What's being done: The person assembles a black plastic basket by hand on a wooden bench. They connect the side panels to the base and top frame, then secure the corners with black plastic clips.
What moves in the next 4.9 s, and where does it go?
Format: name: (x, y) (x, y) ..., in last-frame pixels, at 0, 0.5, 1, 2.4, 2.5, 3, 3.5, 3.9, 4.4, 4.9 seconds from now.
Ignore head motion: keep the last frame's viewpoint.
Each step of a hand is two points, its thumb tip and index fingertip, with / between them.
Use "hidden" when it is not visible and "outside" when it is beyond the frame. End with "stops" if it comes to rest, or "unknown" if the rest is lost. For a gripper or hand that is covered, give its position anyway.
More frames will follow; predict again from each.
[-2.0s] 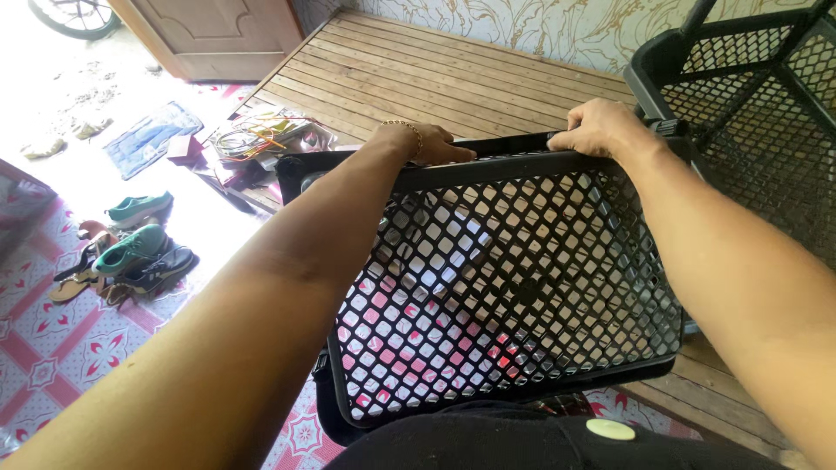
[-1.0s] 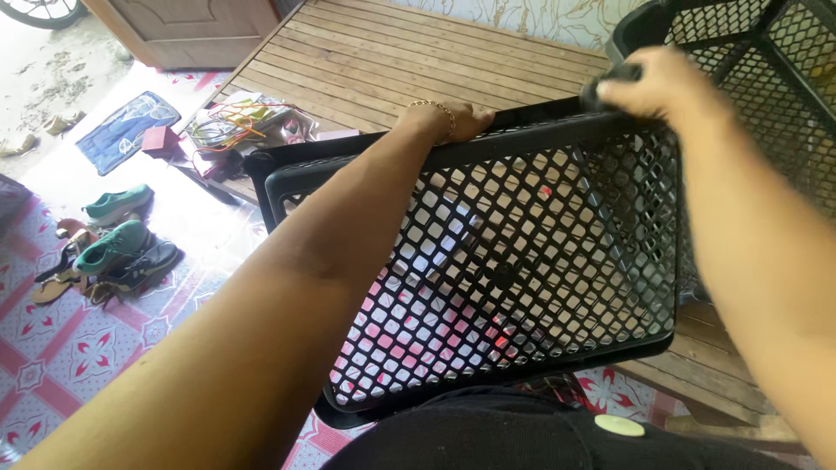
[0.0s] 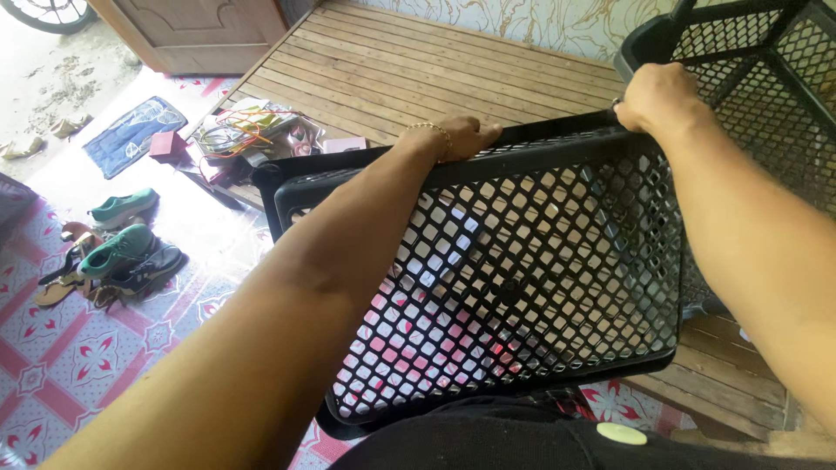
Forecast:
black plastic mesh basket: (486, 270) (482, 270) (498, 257) (483, 259) (483, 259) (475, 266) (479, 262) (480, 265) (477, 263) (484, 265)
small dark cloth: (618, 106) (547, 105) hidden (656, 61) (639, 49) (571, 93) (501, 136) (603, 94) (521, 122) (667, 79)
left hand: (503, 124)/(481, 141) (483, 124)/(467, 141) (452, 139)/(439, 153) (490, 123)/(442, 157) (494, 123)/(447, 154) (497, 128)/(453, 160) (485, 133)/(443, 162) (496, 128)/(458, 147) (502, 112)/(461, 136) (507, 112)/(465, 124)
right hand: (618, 113)/(649, 100) (546, 108)/(561, 101) outside (646, 77)/(668, 60) (632, 67)/(655, 51) (589, 108)/(613, 99) (533, 146)/(519, 129) (617, 101)/(634, 93) (531, 128)/(546, 133) (653, 78)/(655, 58)

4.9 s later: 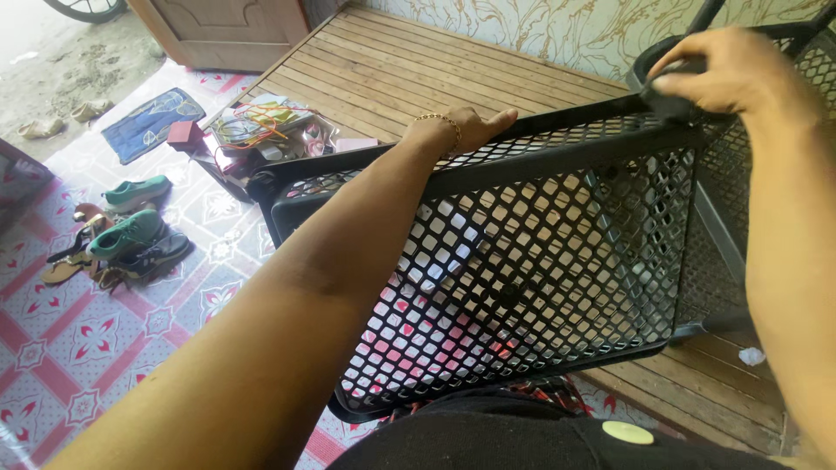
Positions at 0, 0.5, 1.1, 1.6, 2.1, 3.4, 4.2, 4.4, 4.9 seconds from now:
black plastic mesh basket: (486, 261) (493, 267) (485, 268) (475, 262) (484, 263) (478, 262) (491, 239) (512, 222) (523, 187)
small dark cloth: (673, 91) (632, 102) (665, 87) (693, 74) hidden hidden (669, 151) (640, 138) (651, 81)
left hand: (518, 113)/(476, 124) (525, 118)/(476, 151) (525, 117)/(474, 125) (500, 118)/(460, 130) (516, 117)/(472, 125) (507, 118)/(464, 128) (443, 152)/(409, 184) (461, 154)/(435, 172) (498, 137)/(473, 161)
right hand: (659, 90)/(662, 72) (621, 117)/(617, 95) (620, 120)/(612, 101) (688, 52)/(703, 50) (619, 109)/(622, 88) (625, 107)/(643, 89) (670, 92)/(652, 136) (610, 153)/(624, 130) (653, 66)/(660, 38)

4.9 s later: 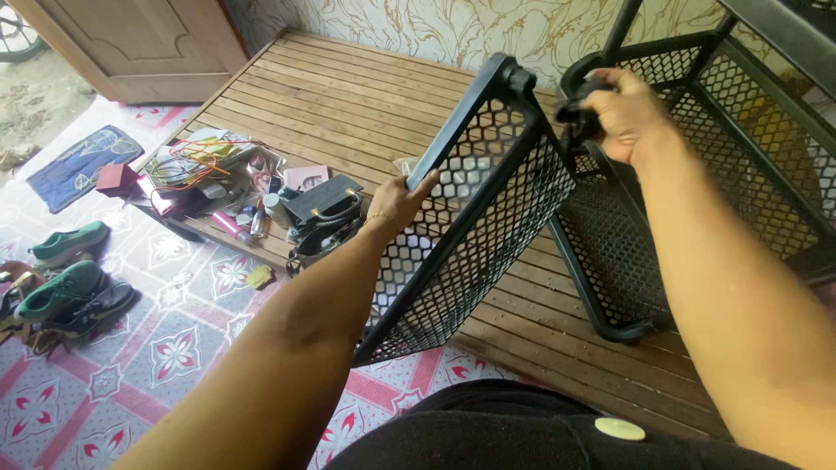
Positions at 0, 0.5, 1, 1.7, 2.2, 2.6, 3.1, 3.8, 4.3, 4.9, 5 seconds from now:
black plastic mesh basket: (470, 222) (517, 211) (515, 196) (468, 208) (456, 231) (460, 196) (472, 154) (495, 194) (469, 213) (488, 196) (491, 200)
small dark cloth: (581, 112) (561, 104) (632, 201) (564, 131) (452, 186) (500, 194) (561, 93) (610, 112) (564, 265) (534, 285) (530, 296)
left hand: (438, 175)/(420, 197) (549, 71)/(509, 100) (499, 55)/(481, 96) (438, 65)/(418, 98) (459, 61)/(440, 95) (451, 63)/(447, 80) (396, 158)/(351, 159) (382, 225)/(386, 220) (384, 194)/(384, 200) (375, 107)/(400, 120) (400, 114)/(408, 124)
right hand: (580, 99)/(586, 70) (559, 102)/(567, 92) (634, 187)/(646, 197) (566, 104)/(578, 101) (432, 197)/(462, 153) (487, 201)/(504, 189) (542, 91)/(567, 98) (617, 83)/(637, 117) (565, 243)/(580, 262) (545, 263)/(534, 274) (535, 273)/(525, 282)

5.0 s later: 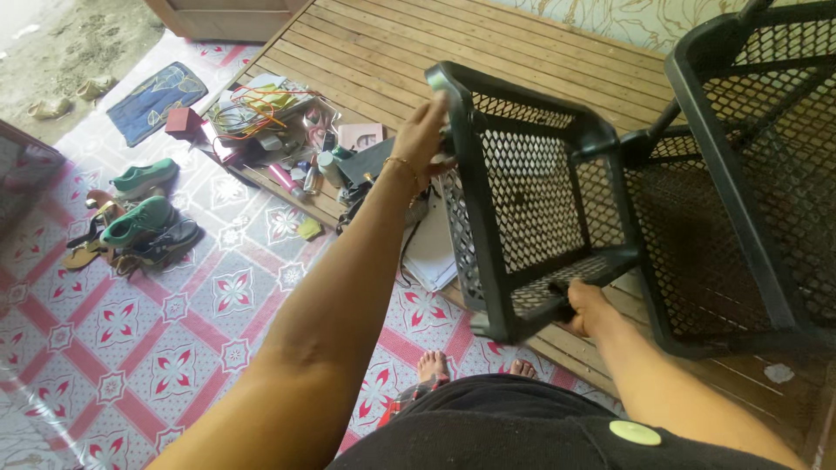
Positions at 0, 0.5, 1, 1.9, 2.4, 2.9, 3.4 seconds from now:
black plastic mesh basket: (533, 198) (493, 211) (517, 206) (534, 230) (535, 224) (518, 236) (505, 257)
small dark cloth: (562, 300) (549, 176) (483, 234) (491, 100) (535, 119) (566, 144) (528, 194)
left hand: (439, 99)/(447, 107) (441, 121)/(438, 120) (454, 112)/(463, 110) (497, 175)/(469, 145) (497, 187)/(484, 159) (472, 215)/(453, 162) (433, 229)/(419, 173)
right hand: (570, 277)/(557, 283) (536, 171)/(560, 157) (466, 225)/(468, 204) (479, 103)/(485, 81) (531, 115)/(530, 117) (572, 127)/(564, 131) (527, 173)/(523, 174)

